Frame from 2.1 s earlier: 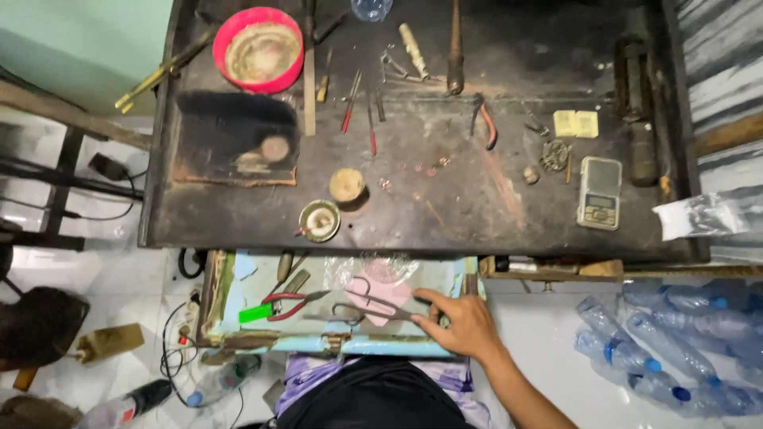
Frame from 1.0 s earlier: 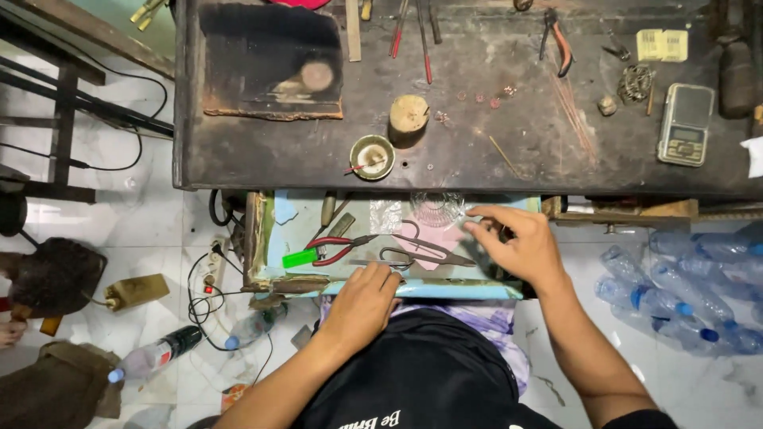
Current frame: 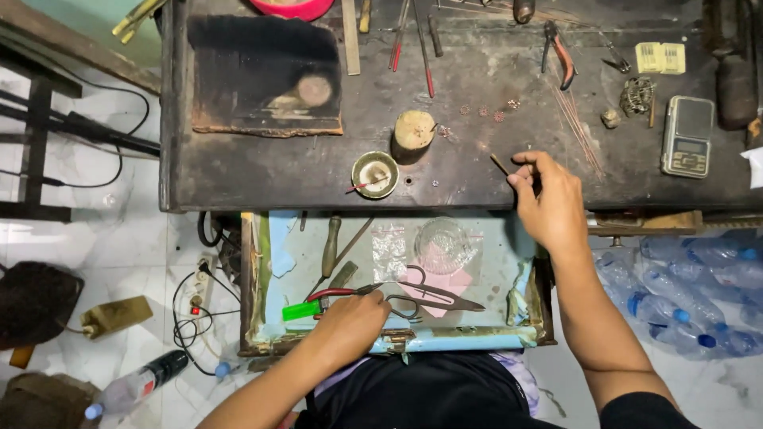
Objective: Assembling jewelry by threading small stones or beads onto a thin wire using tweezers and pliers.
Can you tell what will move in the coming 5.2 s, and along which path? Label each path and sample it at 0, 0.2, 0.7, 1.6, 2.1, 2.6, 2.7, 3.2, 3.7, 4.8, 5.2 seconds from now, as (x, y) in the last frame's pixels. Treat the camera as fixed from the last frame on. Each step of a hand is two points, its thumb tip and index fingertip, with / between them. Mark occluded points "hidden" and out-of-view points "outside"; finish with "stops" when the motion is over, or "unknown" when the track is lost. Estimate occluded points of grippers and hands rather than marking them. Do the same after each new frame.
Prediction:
metal tweezers: hidden hidden (369, 295) (410, 209) (413, 212) (416, 210) (416, 210) (415, 214) (415, 216) (410, 206) (417, 205)
thin brass rod: (502, 167) (482, 164) (458, 180) (457, 178) (451, 180) (450, 179) (450, 179) (449, 180) (454, 178) (480, 175) (494, 167)
left hand: (357, 321)/(374, 323) (355, 321)/(369, 328) (362, 316)/(375, 313) (419, 218)/(413, 214) (423, 213)/(420, 208) (422, 213)/(418, 214) (422, 213)/(418, 215) (421, 217)/(415, 222) (420, 217)/(415, 218) (413, 209)/(415, 203) (419, 206)/(419, 204)
right hand: (515, 177)/(515, 163) (489, 173)/(484, 170) (463, 180)/(468, 171) (457, 174)/(463, 169) (454, 174)/(460, 170) (453, 175)/(459, 170) (452, 175)/(458, 170) (453, 175)/(458, 172) (458, 174)/(465, 171) (486, 167)/(495, 160) (496, 162)/(510, 149)

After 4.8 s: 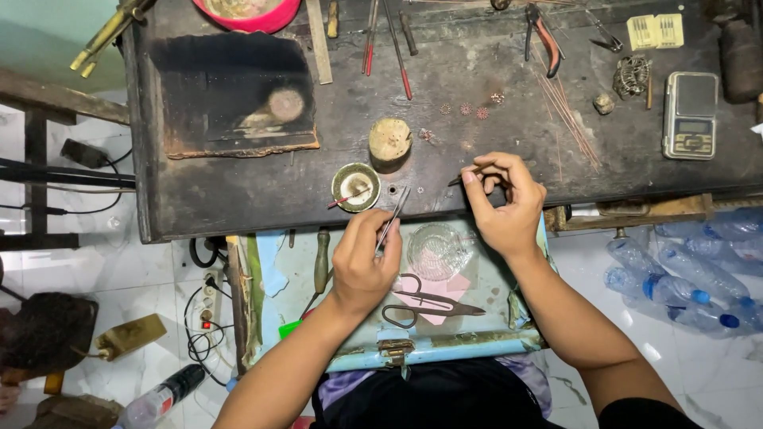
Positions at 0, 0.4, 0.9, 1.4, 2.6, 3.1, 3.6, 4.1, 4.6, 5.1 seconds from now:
metal tweezers: (392, 218) (398, 216) stops
thin brass rod: (466, 176) (479, 167) (482, 168) (449, 182) (435, 188) stops
left hand: (394, 222)/(395, 216) (400, 218)/(400, 216) (390, 220)/(391, 225) (388, 221)/(390, 226) (395, 219)/(398, 227) (399, 220)/(403, 230) (394, 217)/(395, 222) (397, 214)/(399, 219) (392, 217)/(394, 222) (394, 220)/(396, 226)
right hand: (469, 170)/(478, 162) (480, 162)/(494, 148) (480, 165)/(500, 148) (449, 180)/(459, 176) (432, 187)/(439, 186) stops

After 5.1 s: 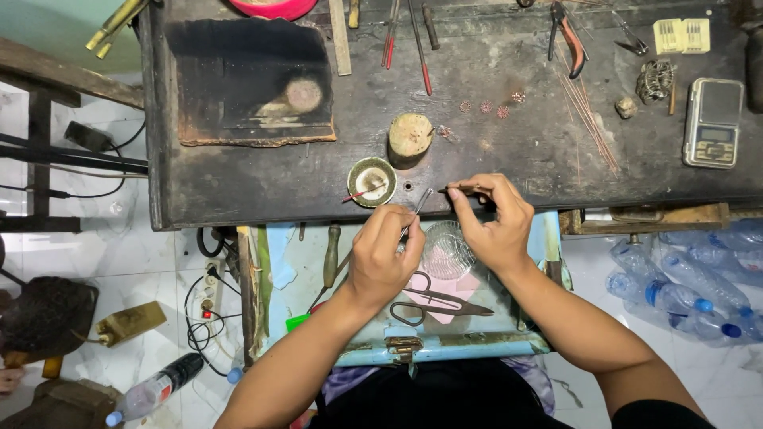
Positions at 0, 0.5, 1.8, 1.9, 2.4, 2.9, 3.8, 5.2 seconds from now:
metal tweezers: (417, 209) (414, 212) (400, 216) (398, 215) (376, 217) (373, 229) (415, 218) (381, 221)
thin brass rod: (455, 188) (505, 158) (495, 167) (492, 166) (476, 167) (472, 169) (492, 167) (491, 174)
tiny metal ring: (430, 191) (429, 193) (424, 205) (425, 205) (395, 204) (396, 221) (434, 196) (414, 192)
left hand: (412, 218)/(414, 224) (407, 219)/(410, 224) (385, 222)/(380, 224) (380, 224)/(378, 225) (356, 225)/(351, 230) (354, 232)/(346, 238) (415, 221)/(414, 226) (393, 217)/(390, 215)
right hand: (453, 187)/(463, 189) (499, 162)/(507, 155) (490, 171)/(496, 160) (489, 173)/(494, 163) (489, 176)/(493, 170) (490, 176)/(494, 169) (498, 169)/(503, 163) (473, 111)/(470, 99)

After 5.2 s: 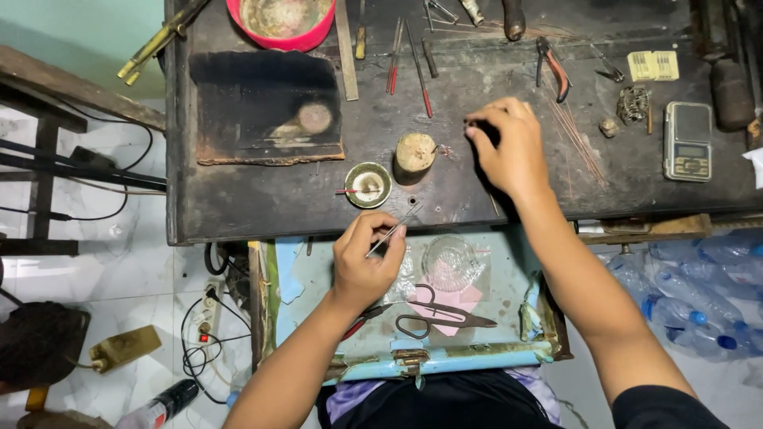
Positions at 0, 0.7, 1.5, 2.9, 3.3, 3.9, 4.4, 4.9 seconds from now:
metal tweezers: (390, 232) (414, 230) (419, 259) (412, 238) stops
tiny metal ring: (420, 205) (440, 208) (453, 221) hidden hidden hidden hidden hidden
small copper filigree ornament: (469, 125) (469, 207) (454, 224) (438, 219) stops
left hand: (401, 228)/(398, 226) (418, 225)/(417, 227) (428, 253)/(423, 253) (416, 232)/(415, 233) (422, 232)/(421, 233) (420, 233)/(419, 234) (413, 236)/(412, 237) (413, 237)/(412, 238)
right hand: (471, 132)/(468, 121) (467, 218)/(474, 196) (451, 228)/(459, 215) (438, 222)/(445, 211) stops

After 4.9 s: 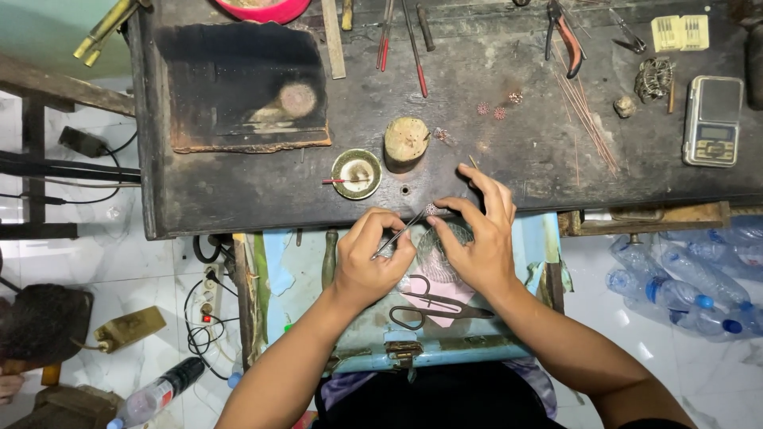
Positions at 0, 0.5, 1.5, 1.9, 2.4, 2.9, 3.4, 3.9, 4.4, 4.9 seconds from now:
right hand: (430, 215)/(437, 205) (429, 216)/(437, 204) (448, 220)/(446, 199) (431, 216)/(435, 200) stops

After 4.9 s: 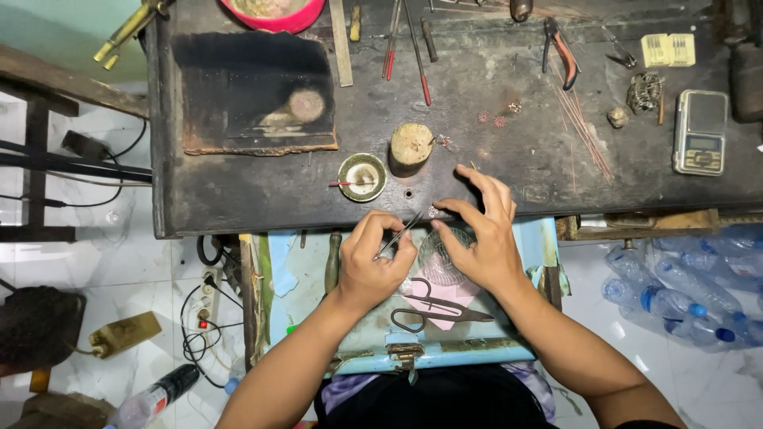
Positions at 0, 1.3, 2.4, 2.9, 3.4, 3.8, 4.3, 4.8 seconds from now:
small copper filigree ornament: (433, 212) (484, 151) (517, 138) stops
right hand: (435, 220)/(436, 206) (485, 158)/(489, 150) (507, 169)/(511, 156) (473, 209)/(472, 191) (461, 228)/(465, 192) (460, 229)/(472, 191) (464, 229)/(471, 195) (468, 224)/(471, 194)

